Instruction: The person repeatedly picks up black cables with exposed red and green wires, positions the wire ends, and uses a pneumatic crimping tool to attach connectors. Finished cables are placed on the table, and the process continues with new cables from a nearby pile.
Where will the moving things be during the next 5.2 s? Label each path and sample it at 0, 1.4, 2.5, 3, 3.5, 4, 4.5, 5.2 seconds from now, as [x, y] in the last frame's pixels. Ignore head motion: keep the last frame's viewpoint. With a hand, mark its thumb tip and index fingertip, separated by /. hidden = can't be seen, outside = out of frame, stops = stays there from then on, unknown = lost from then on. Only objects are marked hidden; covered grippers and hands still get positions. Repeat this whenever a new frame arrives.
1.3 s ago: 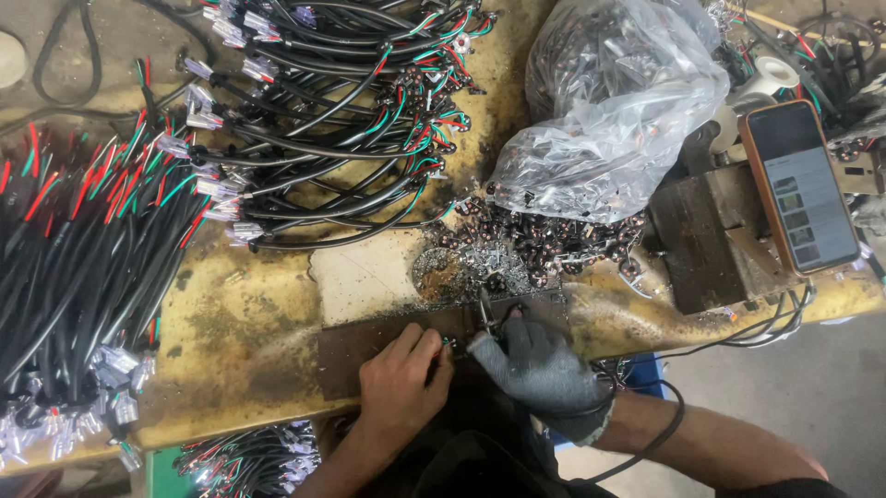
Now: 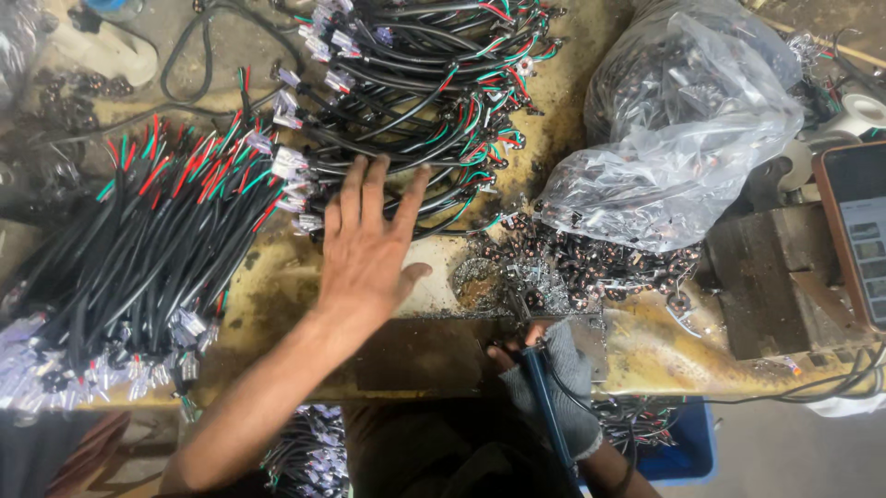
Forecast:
blue-handled soldering iron: [540, 387] [531, 385] [556, 388] [558, 385] [525, 411] [560, 403] [557, 400] [558, 387]
bundle of black cables with round metal terminals: [404, 118] [406, 67] stops
black cable with red and green wires: hidden hidden [280, 269] outside [377, 267] [402, 312] [407, 317] [445, 388]
left hand: [420, 263]/[423, 159] [220, 259]/[213, 276] [285, 311]/[256, 309] outside [400, 320]/[416, 314] [452, 351]/[450, 342] [455, 355]/[453, 348] [482, 378]/[476, 382]
right hand: [492, 354]/[516, 344] [485, 361]/[515, 350] [506, 365]/[536, 357] [533, 344]/[534, 339] [465, 387]/[494, 352] [472, 367]/[502, 338] [493, 367]/[520, 342] [505, 355]/[537, 337]

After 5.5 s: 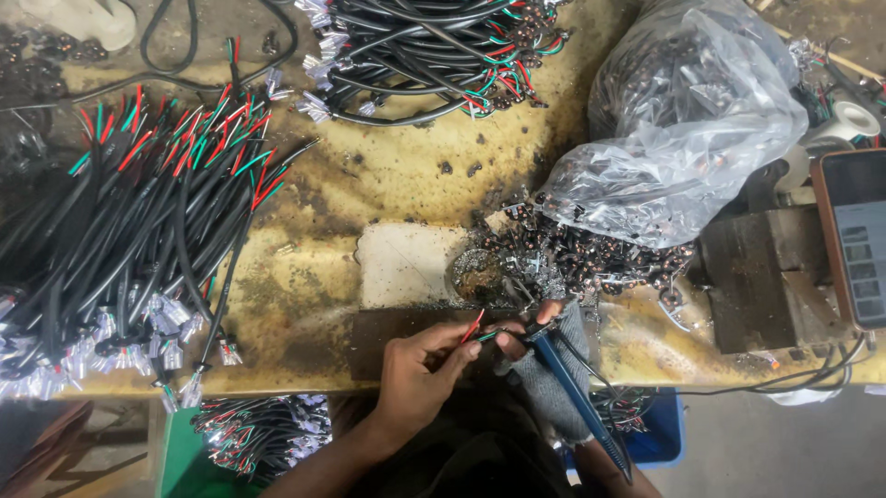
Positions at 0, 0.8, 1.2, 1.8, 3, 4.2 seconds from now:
blue-handled soldering iron: [561, 373] [557, 379] [553, 381] [537, 389] [538, 426] [552, 441]
black cable with red and green wires: [436, 360] [433, 376] [435, 370] [422, 327] [436, 365] [440, 362]
left hand: [475, 346]/[475, 334] [473, 352]/[468, 345] [474, 356]/[466, 348] [459, 303]/[448, 299] [472, 351]/[463, 342] [476, 351]/[462, 344]
right hand: [501, 337]/[535, 318] [508, 365]/[538, 333] [496, 342]/[532, 329] [490, 356]/[510, 340] [509, 400]/[514, 399] [524, 399]/[521, 408]

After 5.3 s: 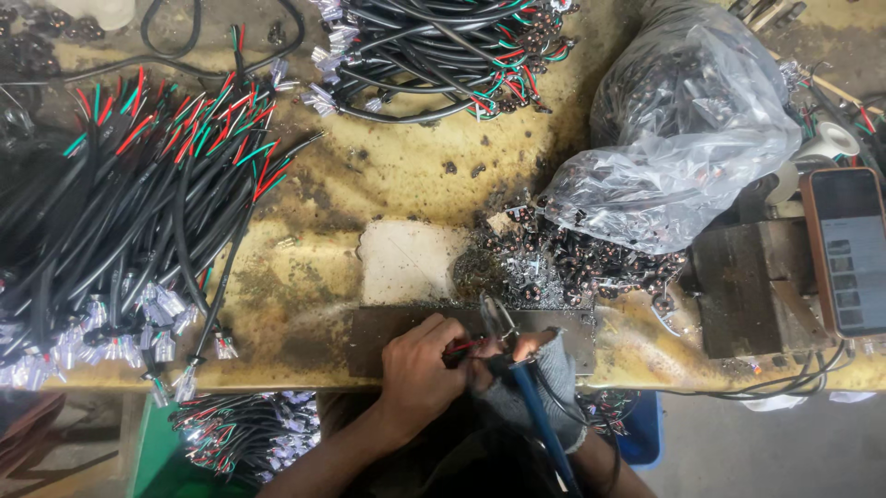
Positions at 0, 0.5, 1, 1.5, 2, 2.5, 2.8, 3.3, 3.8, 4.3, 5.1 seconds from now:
blue-handled soldering iron: [532, 398] [550, 397] [551, 394] [543, 402] [527, 398] [541, 408] [546, 426] [548, 436] [556, 430] [550, 437] [580, 352]
black cable with red and green wires: [436, 362] [431, 369] [430, 353] [428, 343] [428, 371] [439, 365] [441, 368] [444, 370] [444, 372] [445, 370] [450, 367]
left hand: [473, 357]/[460, 345] [477, 358]/[476, 345] [466, 325]/[459, 324] [464, 323]/[459, 324] [471, 364]/[466, 360] [473, 352]/[462, 350] stops
right hand: [480, 371]/[488, 359] [494, 349]/[524, 347] [498, 358]/[506, 342] [473, 359]/[498, 349] [478, 367]/[497, 348] [499, 366]/[516, 350] [521, 384]/[522, 384] [515, 394]/[512, 402] [525, 390]/[530, 384] [513, 391]/[515, 384] [570, 292]/[555, 301]

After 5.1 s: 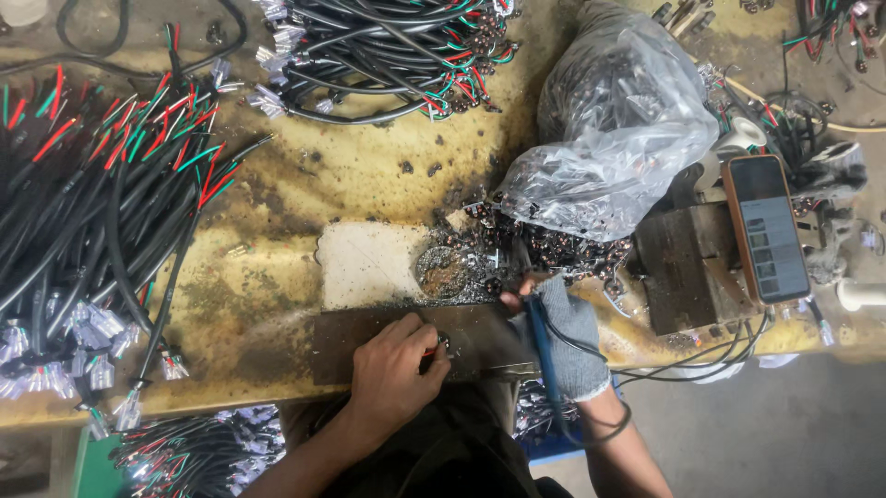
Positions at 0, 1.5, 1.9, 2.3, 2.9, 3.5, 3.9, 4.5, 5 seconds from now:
blue-handled soldering iron: [541, 339] [515, 366] [508, 372] [512, 375] [541, 371] [554, 365] [541, 375] [532, 378] [518, 377]
black cable with red and green wires: [418, 365] [426, 364] [394, 371] [354, 241] [342, 246] stops
black cable with red and green wires: hidden hidden hidden hidden [428, 385] [439, 360] [426, 361] [413, 361] [416, 367]
left hand: [443, 347]/[429, 350] [450, 353]/[437, 353] [426, 366]/[412, 348] [286, 262]/[263, 242] [440, 388]/[439, 369] [472, 342]/[467, 351] [457, 348]/[457, 363] [446, 339]/[441, 336] [443, 358]/[452, 333]
right hand: [529, 282]/[515, 292] [465, 344]/[498, 324] [461, 345]/[492, 324] [460, 342]/[485, 333] [491, 337]/[514, 327] [484, 338]/[519, 320] [480, 342]/[509, 324] [475, 344]/[507, 328] [534, 420]/[530, 396]

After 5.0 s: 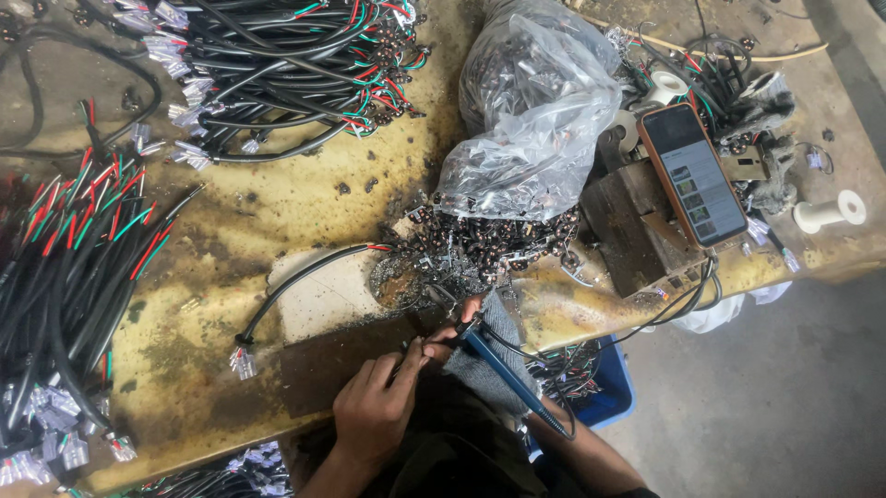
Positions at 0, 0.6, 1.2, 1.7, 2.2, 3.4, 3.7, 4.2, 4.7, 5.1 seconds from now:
blue-handled soldering iron: [498, 368] [510, 368] [516, 363] [511, 365] [476, 383] [519, 420] [514, 417] [526, 406] [486, 420] [491, 372]
black cable with red and green wires: [388, 380] [382, 374] [401, 378] [389, 383] [348, 334] [383, 373] stops
left hand: [413, 366]/[417, 340] [408, 341]/[416, 360] [431, 353]/[440, 375] [429, 356]/[419, 352] [385, 313]/[373, 312] [417, 353]/[404, 348] [417, 353]/[404, 348] [419, 355]/[404, 349] [420, 356]/[405, 350] [423, 363]/[405, 349]
right hand: [520, 407]/[515, 384] [442, 342]/[476, 319] [446, 347]/[477, 317] [442, 346]/[477, 318] [424, 364]/[440, 336] [473, 371]/[472, 387] [472, 370]/[477, 365] [467, 370]/[468, 384] [463, 402]/[462, 392] [437, 341]/[460, 322]

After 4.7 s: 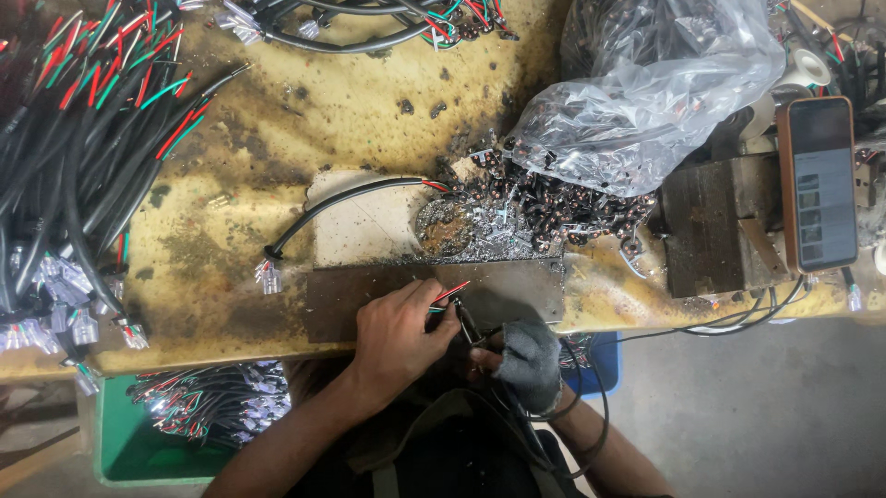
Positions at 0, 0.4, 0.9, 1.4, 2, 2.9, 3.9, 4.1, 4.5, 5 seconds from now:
blue-handled soldering iron: [504, 387] [524, 343] [513, 352] [530, 340] [513, 353] [530, 366] [538, 383] [526, 369] [522, 333] [519, 344]
right hand: [483, 363]/[484, 354] [473, 299]/[502, 285] [476, 317]/[488, 299] [466, 303]/[504, 286] [460, 310]/[490, 289] [477, 318]/[499, 302] [496, 336]/[500, 328] [496, 331]/[507, 321] [463, 307]/[497, 280] [451, 314]/[486, 290]

